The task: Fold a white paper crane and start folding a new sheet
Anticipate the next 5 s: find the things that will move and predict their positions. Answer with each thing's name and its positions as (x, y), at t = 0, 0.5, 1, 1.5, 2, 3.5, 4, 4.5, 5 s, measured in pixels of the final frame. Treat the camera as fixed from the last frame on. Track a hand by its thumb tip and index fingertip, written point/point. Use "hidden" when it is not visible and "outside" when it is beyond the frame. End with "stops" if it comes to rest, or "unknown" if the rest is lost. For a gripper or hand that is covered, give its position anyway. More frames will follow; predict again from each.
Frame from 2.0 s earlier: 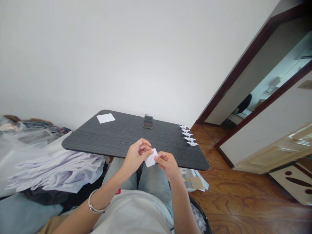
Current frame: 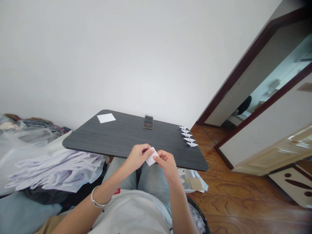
left hand: (154, 151)/(152, 156) (154, 151)/(152, 156) (155, 152)/(151, 157) (154, 152)/(151, 157) (153, 150)/(151, 155) (152, 148)/(153, 153) (156, 153)/(153, 157) (156, 151)/(153, 156) (157, 157)/(154, 155)
right hand: (153, 156)/(156, 161) (153, 156)/(154, 161) (154, 156)/(156, 161) (153, 155)/(155, 160) (154, 158)/(154, 158) (155, 152)/(156, 156) (157, 152)/(157, 157) (157, 151)/(160, 157) (160, 150)/(160, 157)

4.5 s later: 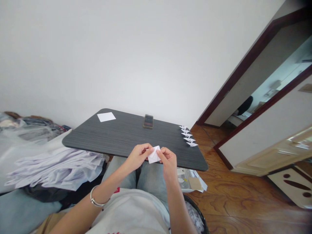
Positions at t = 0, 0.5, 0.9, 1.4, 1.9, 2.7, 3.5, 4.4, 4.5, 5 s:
left hand: (156, 150)/(153, 155) (157, 157)/(154, 154) (161, 158)/(158, 148) (159, 156)/(157, 144) (159, 157)/(156, 142) (155, 151)/(155, 144) (158, 153)/(155, 152) (154, 152)/(155, 152) stops
right hand: (157, 151)/(160, 157) (160, 150)/(160, 156) (162, 149)/(162, 155) (159, 151)/(162, 158) (160, 151)/(163, 157) (160, 150)/(159, 146) (159, 151)/(159, 149) (160, 154)/(159, 155) (160, 155)/(159, 156) (161, 155)/(162, 157)

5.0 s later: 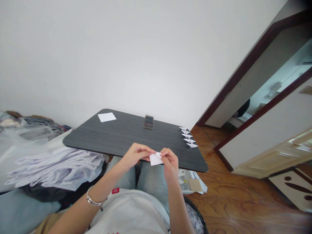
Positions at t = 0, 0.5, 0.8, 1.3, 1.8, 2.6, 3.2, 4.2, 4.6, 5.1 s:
left hand: (154, 154)/(156, 153) (156, 153)/(155, 152) (154, 152)/(154, 151) (154, 151)/(154, 149) (153, 152)/(154, 152) (152, 151)/(149, 151) (153, 151)/(153, 152) (154, 152)/(153, 156) stops
right hand: (160, 156)/(161, 158) (159, 155)/(159, 158) (161, 153)/(158, 154) (158, 152)/(157, 154) (160, 150)/(158, 154) (161, 151)/(159, 154) (160, 151)/(157, 155) (158, 152)/(158, 156) (158, 152)/(161, 149) (160, 151)/(157, 156)

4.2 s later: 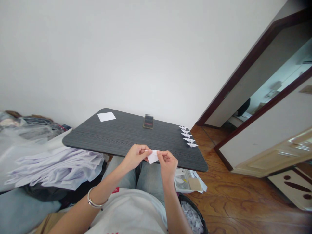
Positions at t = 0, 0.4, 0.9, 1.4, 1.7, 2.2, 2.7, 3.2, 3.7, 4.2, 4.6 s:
left hand: (154, 152)/(153, 156) (154, 152)/(152, 155) (154, 152)/(152, 156) (156, 155)/(152, 158) (156, 155)/(152, 158) (156, 155)/(152, 159) (155, 154)/(152, 158) (157, 156)/(153, 159) (152, 156)/(156, 157) (149, 161)/(156, 153) (149, 158)/(153, 150)
right hand: (158, 151)/(158, 156) (158, 151)/(161, 149) (159, 151)/(157, 156) (159, 153)/(158, 160) (158, 153)/(158, 161) (158, 153)/(157, 159) (161, 153)/(157, 160) (156, 155)/(157, 162) (158, 154)/(158, 161) (159, 153)/(159, 159) (164, 152)/(160, 147)

